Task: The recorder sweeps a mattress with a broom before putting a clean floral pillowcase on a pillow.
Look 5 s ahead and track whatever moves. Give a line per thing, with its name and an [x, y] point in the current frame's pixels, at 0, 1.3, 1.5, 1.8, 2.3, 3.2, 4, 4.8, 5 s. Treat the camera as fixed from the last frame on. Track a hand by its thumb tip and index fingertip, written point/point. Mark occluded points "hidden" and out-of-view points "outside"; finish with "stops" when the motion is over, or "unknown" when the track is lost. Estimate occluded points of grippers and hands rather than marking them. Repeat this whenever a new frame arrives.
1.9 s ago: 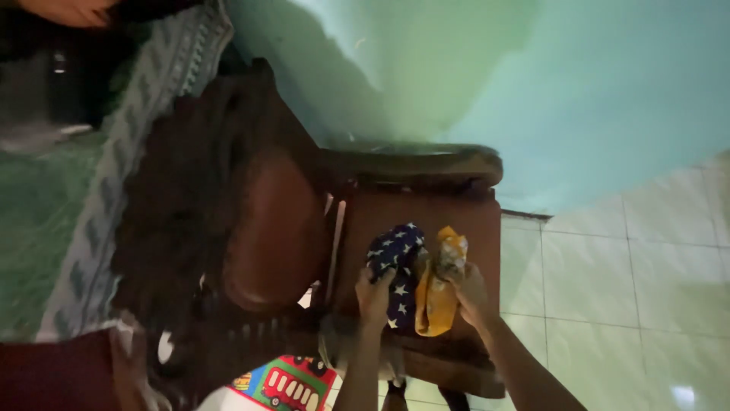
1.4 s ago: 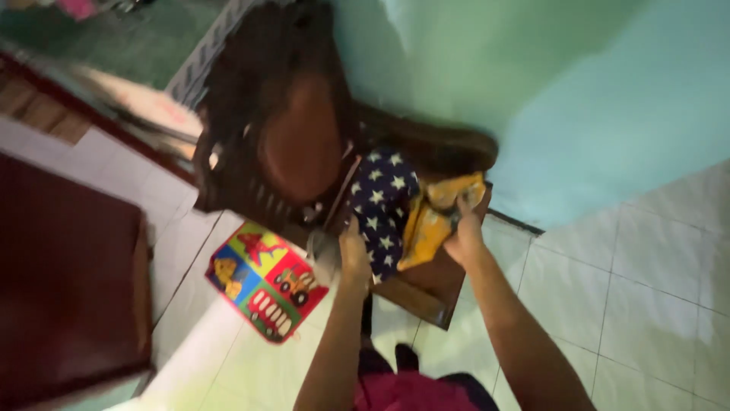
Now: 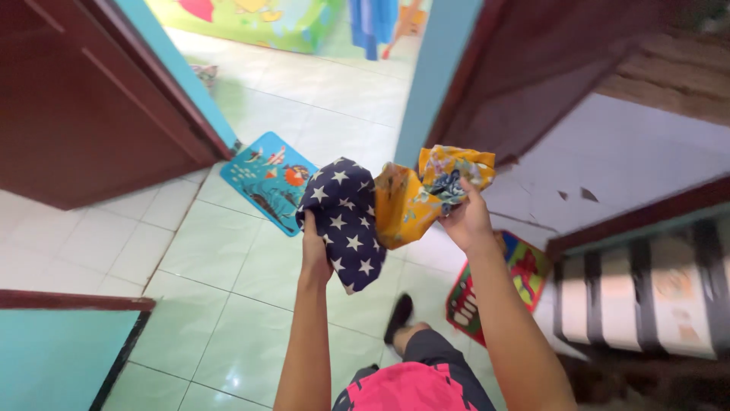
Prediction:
navy star-patterned cloth: [344, 219] [257, 62] [258, 53] [250, 18] outside outside outside stops
yellow floral pillowcase: [424, 192] outside outside outside outside outside outside outside outside
left hand: [309, 210]/[331, 200] outside outside outside outside outside outside outside outside
right hand: [464, 180]/[447, 174] outside outside outside outside outside outside outside outside

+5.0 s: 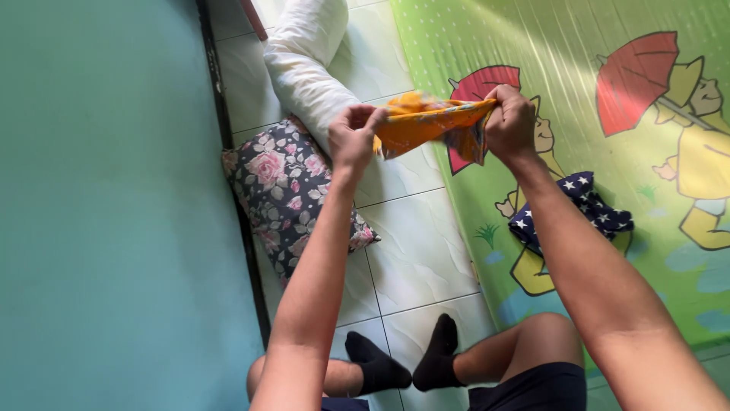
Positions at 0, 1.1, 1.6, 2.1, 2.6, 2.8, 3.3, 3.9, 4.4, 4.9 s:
yellow floral pillowcase: [431, 122] [389, 207] [364, 176] [342, 169] [368, 184] [376, 183] [387, 179] [379, 173] stops
dark rose-patterned pillow: [287, 194] [287, 194] [287, 194] [287, 194] [287, 194] [287, 194] [287, 199] [292, 193] [351, 190] [370, 191]
left hand: [384, 115]/[376, 112] [372, 170]/[375, 159] [276, 174]/[281, 169] [241, 152]/[242, 147] [381, 196]/[380, 181] [365, 191]/[368, 179] [322, 227]/[299, 215] [298, 212]/[297, 213] [289, 195]/[286, 174] [302, 153]/[304, 121]
right hand: [494, 106]/[482, 108] [401, 172]/[386, 164] [413, 123]/[403, 117] [425, 125]/[425, 128] [402, 177]/[385, 167] [412, 161]/[400, 156] [438, 152]/[439, 153] [372, 190]/[378, 186] [360, 150]/[359, 142] [365, 150]/[363, 140]

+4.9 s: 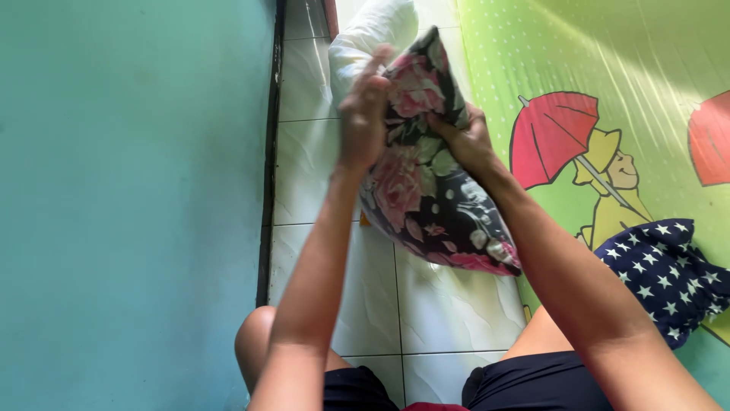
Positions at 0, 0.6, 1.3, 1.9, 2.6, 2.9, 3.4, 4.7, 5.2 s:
yellow floral pillowcase: [365, 217] [365, 217] [365, 217] [365, 217] [421, 174] [414, 172] [408, 177] [456, 141] [472, 124]
dark rose-patterned pillow: [428, 171] [462, 125] [531, 178] [619, 179] [602, 202] [600, 208] [596, 215] [586, 223] [576, 226]
left hand: [367, 89]/[375, 61] [354, 174]/[402, 181] [466, 178]/[464, 159] [519, 199]/[516, 205] [454, 220]/[453, 218] [424, 202]/[414, 191] [426, 215]/[434, 213] [464, 105]/[460, 101] [466, 100]/[474, 99]
right hand: [435, 113]/[433, 105] [515, 57]/[485, 51] [585, 109]/[627, 93] [612, 128]/[624, 116] [588, 179]/[594, 164] [577, 187]/[582, 171] [565, 195]/[568, 174] [515, 158]/[525, 164] [477, 156]/[483, 139]

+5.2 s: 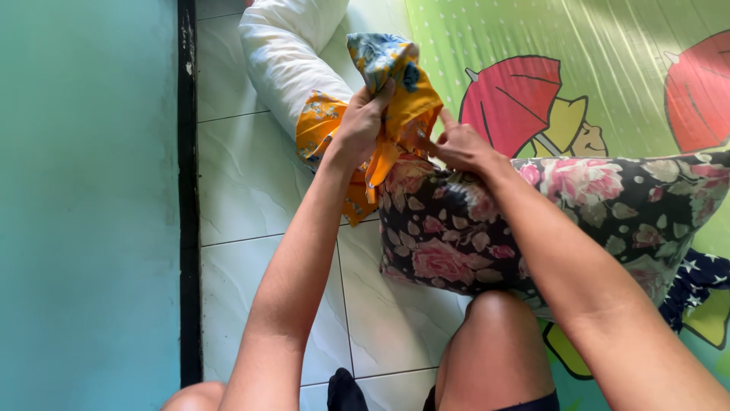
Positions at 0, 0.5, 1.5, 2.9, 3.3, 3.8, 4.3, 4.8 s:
yellow floral pillowcase: [388, 114] [352, 151] [314, 176] [513, 52] [525, 53] [491, 76] [549, 78] [485, 96]
dark rose-patterned pillow: [536, 223] [527, 216] [503, 208] [562, 170] [563, 176] [569, 173] [596, 189] [597, 176]
left hand: [387, 81]/[399, 77] [339, 153]/[307, 109] [278, 192]/[268, 182] [414, 131]/[421, 128] [439, 140]/[438, 133] [474, 121]/[462, 121] [515, 123]/[496, 118] [465, 129]/[456, 140]
right hand: [416, 147]/[424, 123] [434, 135]/[431, 137] [387, 170]/[381, 162] [648, 28]/[618, 36] [658, 38]/[646, 62] [585, 73]/[612, 72] [636, 100]/[700, 76] [490, 134]/[495, 116]

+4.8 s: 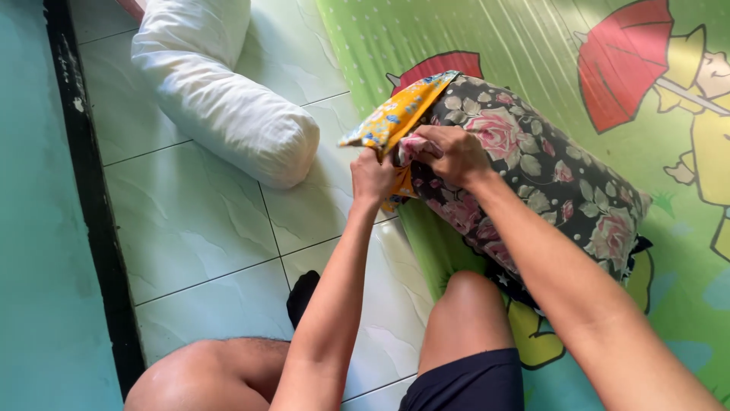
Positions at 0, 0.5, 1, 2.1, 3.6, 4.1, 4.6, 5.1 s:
yellow floral pillowcase: [399, 118] [389, 121] [400, 109] [460, 31] [423, 68] [407, 67] [418, 81] [426, 94]
dark rose-patterned pillow: [519, 183] [518, 176] [522, 184] [526, 170] [497, 164] [504, 155] [516, 162] [510, 151]
left hand: [390, 147]/[384, 157] [392, 160]/[380, 177] [386, 131]/[357, 147] [491, 25]/[468, 41] [386, 114]/[384, 101] [384, 108]/[382, 104] [453, 99]/[445, 97] [373, 153]/[373, 163]
right hand: [412, 154]/[414, 134] [393, 177]/[390, 171] [413, 124]/[419, 118] [452, 66]/[458, 36] [469, 37]/[484, 24] [404, 143]/[391, 104] [437, 117]/[437, 98] [413, 111]/[413, 106]

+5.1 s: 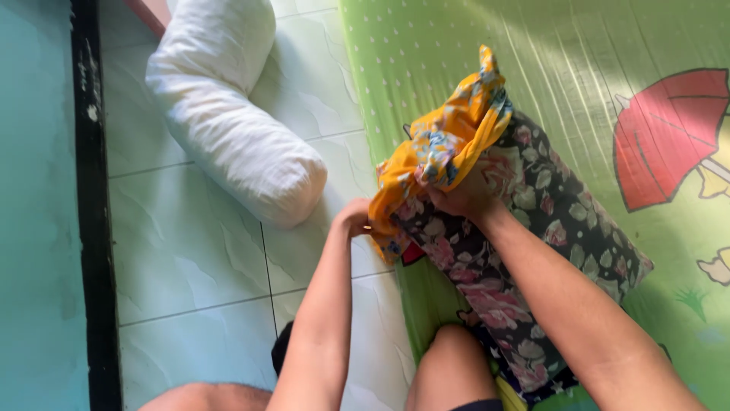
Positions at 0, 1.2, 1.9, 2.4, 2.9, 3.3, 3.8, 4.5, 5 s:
yellow floral pillowcase: [439, 148] [377, 104] [384, 112] [406, 109] [408, 100] [399, 105] [414, 98] [423, 104] [416, 109]
dark rose-patterned pillow: [519, 240] [510, 238] [509, 242] [514, 248] [513, 232] [522, 222] [512, 237] [520, 258] [524, 255]
left hand: [379, 194]/[378, 203] [469, 115]/[427, 87] [483, 112]/[456, 105] [486, 155]/[467, 124] [382, 139]/[385, 140] [424, 169]/[413, 157] [414, 113]/[407, 132] [532, 128]/[542, 119] [554, 120]/[523, 91]
right hand: [420, 177]/[421, 171] [479, 126]/[496, 109] [463, 149]/[478, 122] [500, 127]/[515, 118] [460, 169]/[469, 148] [428, 166]/[428, 134] [488, 128]/[486, 129] [491, 154]/[488, 137] [487, 139]/[498, 116]

